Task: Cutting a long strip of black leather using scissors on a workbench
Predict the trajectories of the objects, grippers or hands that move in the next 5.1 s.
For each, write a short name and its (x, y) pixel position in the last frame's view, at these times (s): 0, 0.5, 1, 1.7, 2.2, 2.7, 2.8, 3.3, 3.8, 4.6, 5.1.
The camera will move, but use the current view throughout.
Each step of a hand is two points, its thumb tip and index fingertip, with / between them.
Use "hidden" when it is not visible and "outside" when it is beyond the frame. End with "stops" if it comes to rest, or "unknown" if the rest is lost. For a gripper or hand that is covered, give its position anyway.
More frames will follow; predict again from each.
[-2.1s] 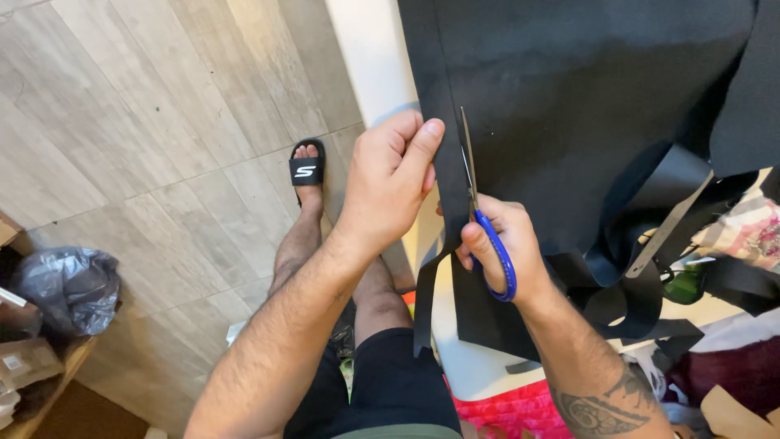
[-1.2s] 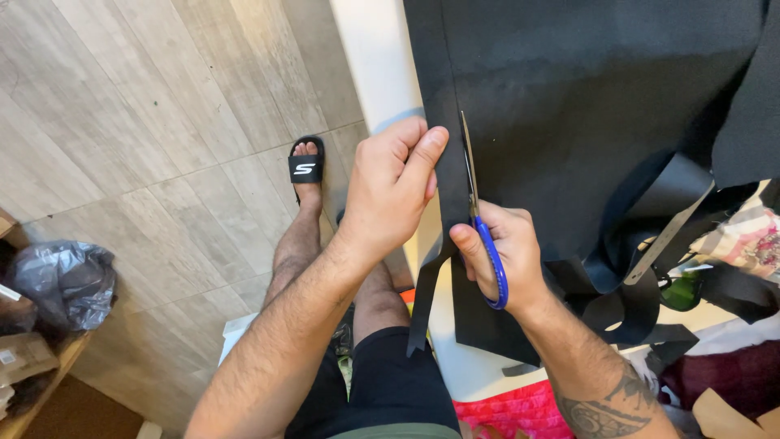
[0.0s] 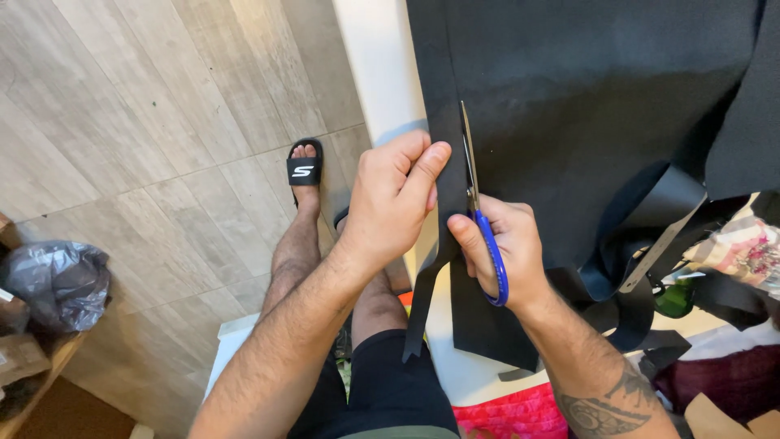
blue-handled scissors: (477, 211) (474, 207) (473, 193) (474, 195) (475, 180) (472, 181) (471, 176) (474, 193) (467, 184) stops
long black leather strip: (446, 238) (448, 229) (445, 218) (442, 216) (443, 215) (440, 218) (441, 215) (449, 188) (439, 161) stops
left hand: (441, 140)/(434, 194) (434, 95)/(428, 146) (430, 101)/(431, 153) (433, 101)/(428, 154) (435, 105)/(431, 158) (435, 102)/(430, 157) (437, 101)/(431, 154) (438, 108)/(434, 131) (429, 80)/(417, 123) (426, 87)/(410, 123) (423, 89)/(411, 124)
right hand: (448, 214)/(470, 261) (451, 210)/(469, 259) (449, 201)/(468, 243) (450, 193)/(471, 248) (450, 190)/(466, 237) (448, 194)/(461, 237) (449, 188)/(462, 235) (448, 197)/(467, 235) (441, 188)/(454, 226) (443, 186)/(455, 231) (441, 180)/(451, 224)

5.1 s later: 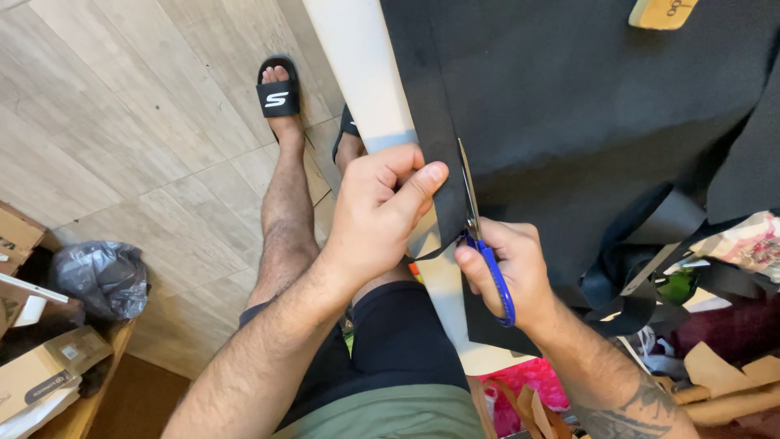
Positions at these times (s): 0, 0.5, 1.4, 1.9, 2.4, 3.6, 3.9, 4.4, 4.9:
blue-handled scissors: (477, 235) (475, 226) (477, 220) (474, 204) (472, 207) (473, 202) (473, 204) (474, 207) (474, 193)
long black leather strip: (452, 232) (449, 228) (447, 198) stops
left hand: (437, 162)/(428, 198) (437, 166)/(428, 201) (430, 129)/(422, 179) (431, 130)/(419, 182) (430, 132)/(418, 179) (427, 118)/(425, 170) (429, 124)/(426, 171) (412, 92)/(415, 145) (418, 96)/(410, 154)
right hand: (457, 242)/(467, 270) (455, 226)/(474, 261) (455, 235)/(455, 254) (453, 216)/(463, 250) (452, 212)/(469, 256) (448, 208)/(470, 252) (448, 207)/(474, 253) (450, 217)/(462, 253) (448, 206)/(467, 245)

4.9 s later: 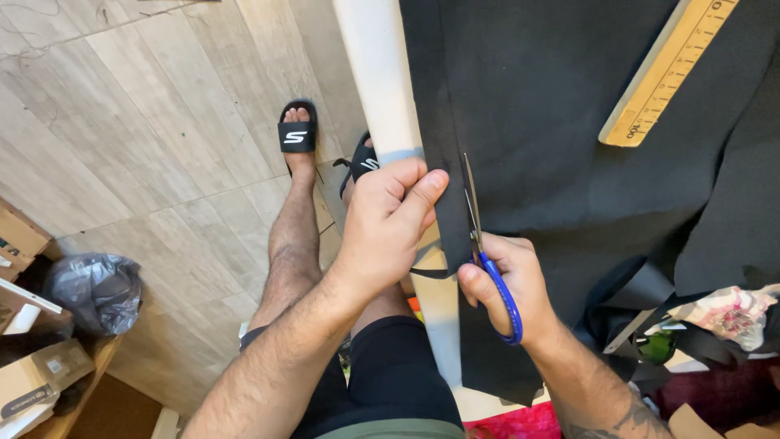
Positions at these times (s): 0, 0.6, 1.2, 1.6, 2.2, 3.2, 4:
blue-handled scissors: (480, 250) (480, 248) (478, 247) (478, 242) (478, 237) (479, 252) (479, 230)
long black leather strip: (456, 252) (453, 252) (452, 249) (448, 250) (451, 249) (444, 242) (438, 191)
left hand: (440, 168)/(430, 215) (440, 170)/(434, 216) (440, 154)/(436, 191) (432, 153)/(434, 200) (432, 154)/(430, 206) (430, 159)/(422, 209) (429, 139)/(432, 179)
right hand: (459, 260)/(471, 294) (458, 252)/(478, 296) (459, 250)/(477, 294) (455, 255)/(467, 284) (456, 243)/(472, 284) (459, 262)/(462, 286) (458, 246)/(445, 243)

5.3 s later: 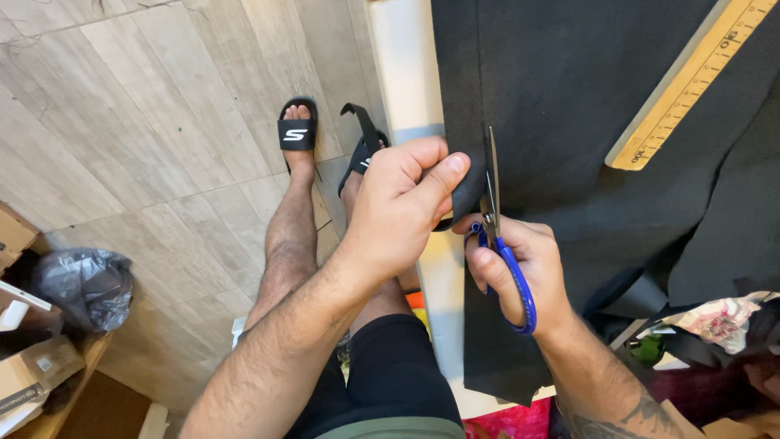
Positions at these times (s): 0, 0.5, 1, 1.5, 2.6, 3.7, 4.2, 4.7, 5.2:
blue-handled scissors: (495, 233) (496, 233) (496, 234) (495, 233) (494, 224) (494, 200) (489, 202) (490, 190) (489, 188)
long black leather strip: (464, 205) (467, 204) (466, 205) (466, 198) (461, 204) (457, 204) (457, 205) (449, 162) (452, 157)
left hand: (457, 158)/(456, 194) (461, 159)/(460, 196) (460, 159)/(458, 194) (459, 135)/(455, 175) (456, 142)/(452, 185) (453, 145)/(450, 184) (458, 137)/(450, 172) (443, 82)/(435, 145) (445, 83)/(433, 148)
right hand: (475, 250)/(456, 245) (476, 242)/(458, 243) (473, 239)/(459, 244) (474, 240)/(461, 247) (471, 230)/(461, 242) (471, 203)/(484, 254) (470, 198)/(483, 243) (467, 197)/(455, 208) (465, 189)/(453, 203)

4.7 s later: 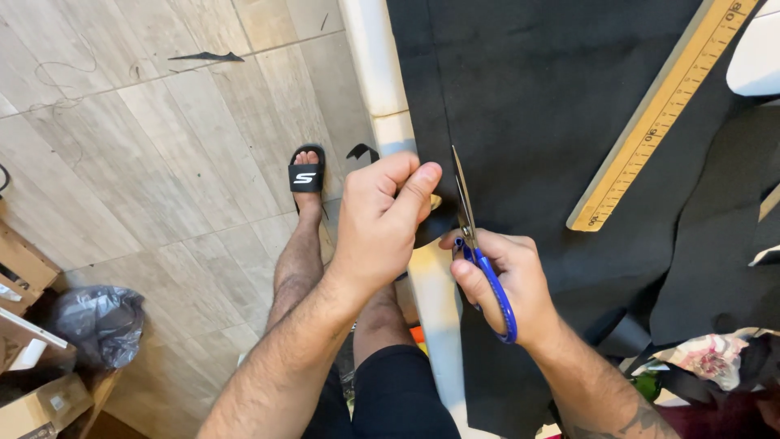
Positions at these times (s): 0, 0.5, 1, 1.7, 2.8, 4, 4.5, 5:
blue-handled scissors: (473, 246) (472, 245) (470, 233) (473, 235) (476, 209) (473, 194) (472, 190) (471, 176)
long black leather strip: (436, 226) (438, 223) (439, 219) (437, 221) (439, 171) (438, 176) (426, 140) (429, 136)
left hand: (430, 163)/(425, 212) (431, 164)/(423, 215) (434, 162)/(426, 214) (428, 164)/(423, 215) (425, 110)/(417, 168) (424, 113)/(417, 169) (421, 77)/(421, 126) (413, 73)/(414, 134)
right hand: (453, 253)/(445, 260) (451, 247)/(443, 256) (449, 232)/(458, 278) (450, 244)/(450, 274) (451, 226)/(441, 232) (449, 198)/(445, 230) (448, 194)/(439, 215) (449, 192)/(437, 208)

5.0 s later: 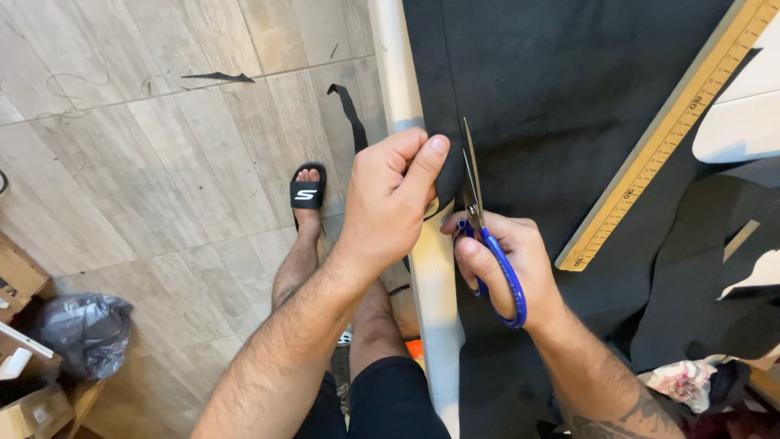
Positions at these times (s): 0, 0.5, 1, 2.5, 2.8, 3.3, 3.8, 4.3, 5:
blue-handled scissors: (480, 226) (480, 222) (478, 219) (476, 194) (482, 196) (473, 200) (479, 191) (475, 196) (472, 174)
long black leather strip: (446, 191) (449, 194) (448, 190) (444, 192) (448, 190) (436, 140) (441, 149) stops
left hand: (435, 138)/(433, 189) (441, 138)/(434, 188) (438, 138)/(434, 190) (438, 139)/(430, 192) (441, 143)/(431, 190) (425, 95)/(420, 144) (436, 103)/(401, 152) stops
right hand: (462, 240)/(448, 250) (460, 226)/(448, 242) (460, 224)/(448, 244) (455, 189)/(474, 244) (459, 199)/(470, 251) (454, 200)/(443, 215) (464, 206)/(441, 204) (451, 199)/(444, 206) (449, 178)/(465, 214)

